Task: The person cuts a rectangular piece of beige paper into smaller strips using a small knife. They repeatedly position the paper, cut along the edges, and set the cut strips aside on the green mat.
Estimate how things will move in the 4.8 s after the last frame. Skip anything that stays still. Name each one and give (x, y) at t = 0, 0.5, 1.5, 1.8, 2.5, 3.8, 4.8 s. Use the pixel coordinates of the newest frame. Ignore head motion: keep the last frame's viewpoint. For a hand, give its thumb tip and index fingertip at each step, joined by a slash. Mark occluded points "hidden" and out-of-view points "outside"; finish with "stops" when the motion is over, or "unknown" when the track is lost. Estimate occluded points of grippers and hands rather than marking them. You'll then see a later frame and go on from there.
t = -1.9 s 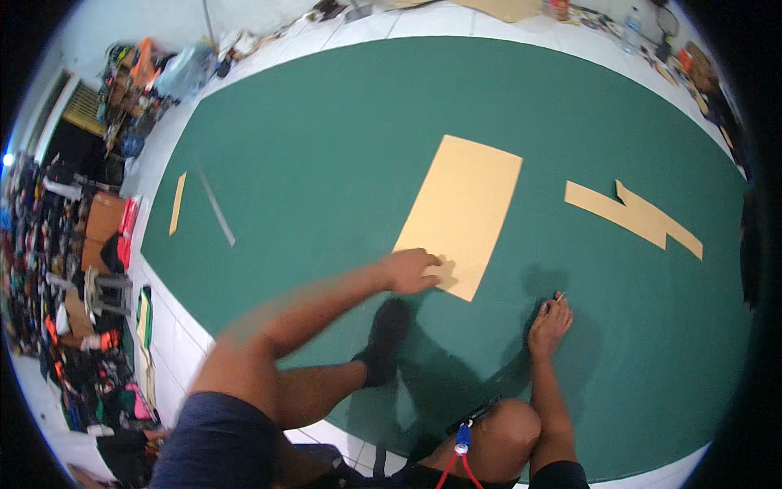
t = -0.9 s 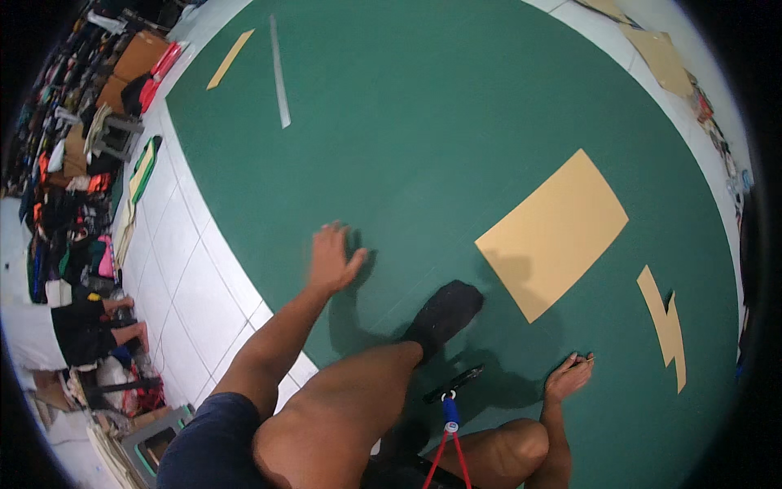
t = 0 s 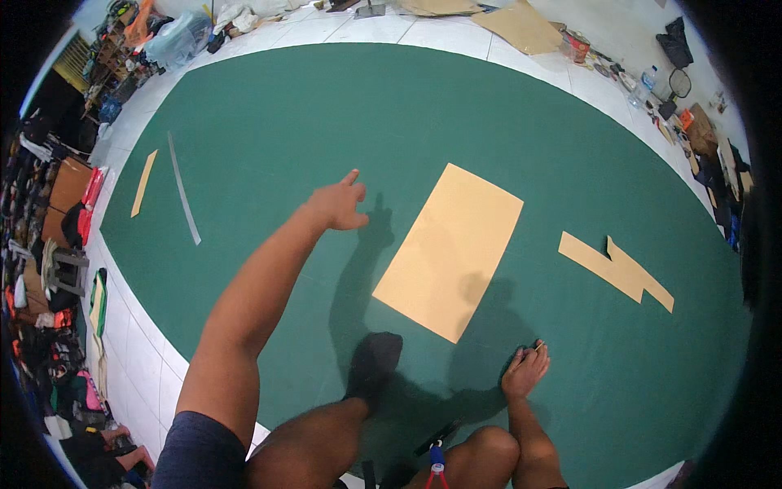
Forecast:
thin yellowish stick tool: (536, 347) (535, 348) (529, 345) (532, 348) (536, 351) (532, 346) (456, 291)
left hand: (361, 220)/(357, 198) (392, 180)/(392, 155) (310, 329)/(310, 312) (298, 315)/(292, 298) (327, 219)/(319, 180) (317, 353)/(305, 305) (325, 316)/(307, 294)
right hand: (522, 354)/(528, 351) (520, 354)/(527, 351) (518, 348)/(523, 347) (518, 352)/(524, 351) (525, 354)/(529, 352) (517, 353)/(522, 350) (448, 307)/(449, 291)

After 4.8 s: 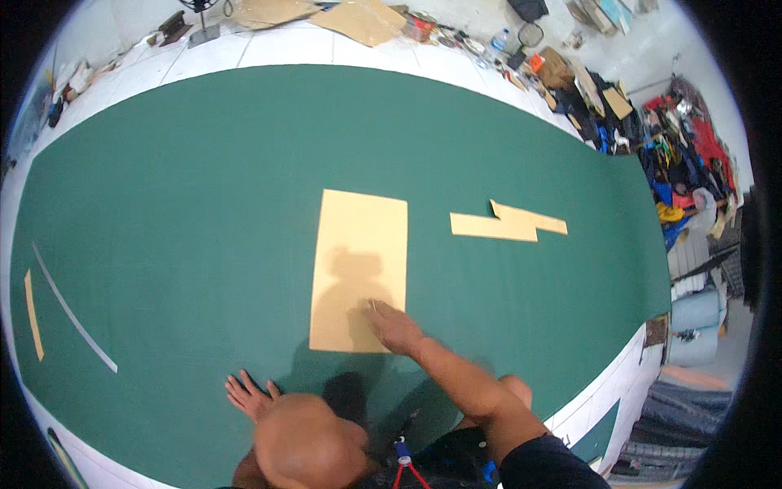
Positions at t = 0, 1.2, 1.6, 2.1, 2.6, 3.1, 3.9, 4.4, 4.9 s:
large beige paper rectangle: (359, 269) (340, 225) (331, 232) (318, 244) (325, 233) (350, 227) stops
long flat beige paper strip: (495, 227) (495, 227) (495, 227) (490, 232) (426, 190) (428, 184) stops
thin yellowish stick tool: (374, 307) (379, 229) (380, 195) (482, 239) (440, 209) (440, 245) (445, 251) stops
left hand: (265, 383)/(238, 372) (251, 391)/(233, 380) (202, 396)/(187, 382) (230, 288)/(225, 264) (293, 255)/(278, 227) (295, 263)/(292, 239) (277, 260)/(275, 233) stops
right hand: (374, 325)/(367, 310) (391, 247)/(375, 233) (392, 213)/(384, 206) (467, 248)/(475, 241) (430, 217)/(434, 205) (434, 249)/(427, 236) (434, 256)/(431, 244) stops

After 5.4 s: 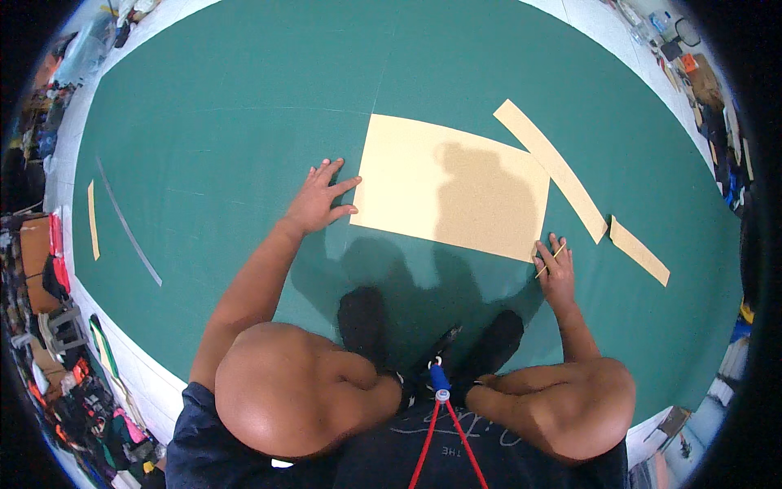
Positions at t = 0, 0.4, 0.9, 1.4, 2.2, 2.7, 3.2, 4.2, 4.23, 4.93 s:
long flat beige paper strip: (557, 167) (557, 167) (557, 167) (557, 167) (557, 167) (554, 169) (554, 157) (581, 179) stops
thin yellowish stick tool: (550, 262) (550, 261) (551, 261) (552, 261) (548, 252) (578, 215) (589, 214) (540, 270) (543, 269) (545, 254)
left hand: (354, 213)/(358, 179) (356, 211)/(360, 178) (354, 210)/(360, 177) (354, 210)/(360, 177) (345, 213)/(349, 177) (338, 211)/(346, 175) (334, 211)/(339, 174) (337, 211)/(342, 176) (337, 211)/(341, 176) (347, 211)/(351, 177)
right hand: (537, 261)/(539, 243) (536, 262)/(539, 244) (538, 261)/(541, 244) (538, 261)/(541, 243) (532, 257)/(538, 240) (572, 224)/(574, 206) (577, 215)/(583, 214) (527, 265)/(533, 255) (528, 265)/(533, 255) (528, 255)/(534, 238)

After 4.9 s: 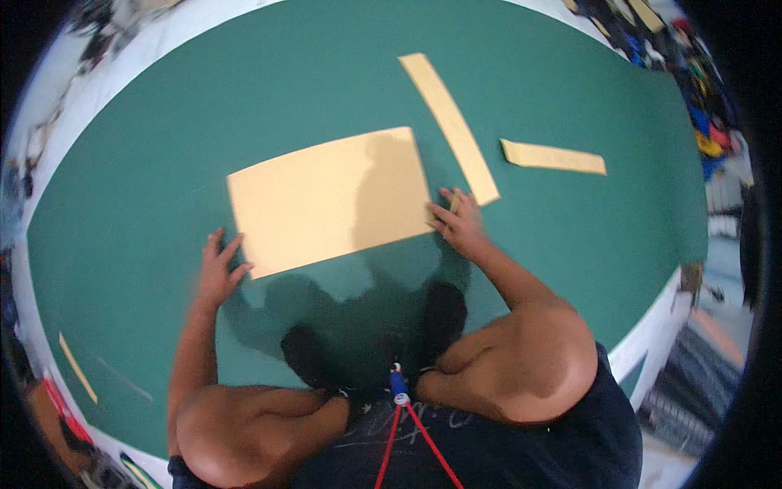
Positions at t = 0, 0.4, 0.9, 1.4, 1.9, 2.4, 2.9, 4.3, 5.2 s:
thin yellowish stick tool: (452, 214) (460, 216) (466, 210) (467, 204) (459, 214) (459, 210) (313, 145) (297, 156) (381, 137)
left hand: (252, 267)/(242, 236) (258, 263)/(248, 232) (261, 261)/(252, 229) (262, 261)/(251, 226) (256, 267)/(244, 230) (265, 255)/(261, 208) (283, 229)/(269, 185) (284, 233)/(289, 179) (310, 230)/(311, 176)
right hand: (435, 225)/(433, 206) (443, 223)/(440, 203) (448, 218)/(444, 198) (448, 220)/(445, 201) (440, 221)/(438, 203) (451, 220)/(445, 203) (305, 152)/(305, 149) (295, 157)/(297, 153) (375, 137)/(377, 136)

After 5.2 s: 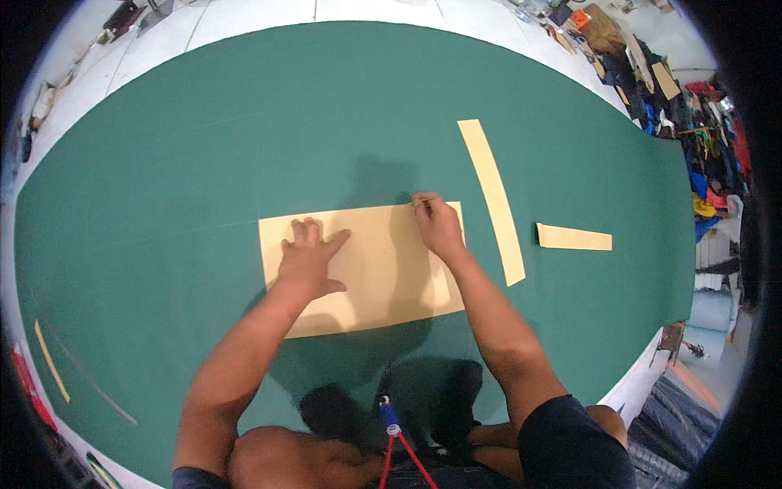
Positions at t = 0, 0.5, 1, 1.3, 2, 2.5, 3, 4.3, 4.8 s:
thin yellowish stick tool: (423, 200) (478, 200) (466, 211) (469, 252) (473, 297) (477, 308) (467, 245) (539, 314) (520, 330)
left hand: (339, 291)/(345, 232) (335, 291)/(342, 231) (334, 291)/(341, 231) (331, 290)/(340, 230) (328, 287)/(341, 228) (329, 287)/(341, 227) (329, 288)/(337, 228) (320, 273)/(324, 218) (295, 257)/(292, 219)
right hand: (417, 201)/(417, 198) (466, 198)/(464, 200) (465, 210)/(464, 209) (467, 249)/(467, 243) (472, 300)/(472, 295) (473, 311)/(473, 305) (465, 247)/(466, 241) (534, 326)/(537, 324) (524, 347)/(526, 341)

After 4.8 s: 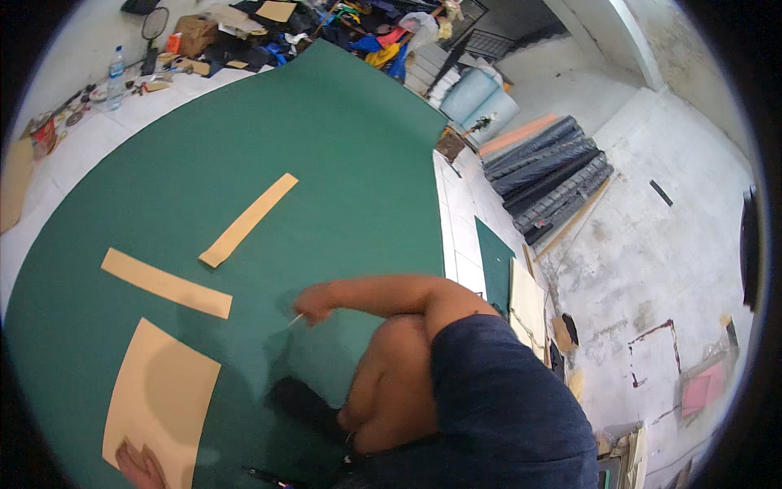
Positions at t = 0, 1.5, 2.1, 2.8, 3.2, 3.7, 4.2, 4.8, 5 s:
large beige paper rectangle: (159, 403) (159, 403) (108, 426) (125, 428) (149, 424) (155, 414) (159, 416) (162, 395) (157, 384)
thin yellowish stick tool: (296, 319) (186, 325) (179, 335) (184, 343) (176, 343) hidden hidden (199, 321) (204, 312)
left hand: (148, 454)/(119, 436) (168, 468)/(137, 452) (169, 470)/(140, 459) (164, 457)/(136, 447) (173, 461)/(150, 450) (172, 463)/(148, 461) (190, 478)/(172, 473) outside (208, 473)/(184, 463)
right hand: (313, 323)/(312, 317) (200, 325)/(201, 318) (194, 334)/(195, 328) (195, 342)/(196, 334) (189, 345)/(193, 335) (186, 338)/(167, 329) (196, 309)/(190, 292) (212, 348)/(195, 332) (208, 335)/(195, 316)

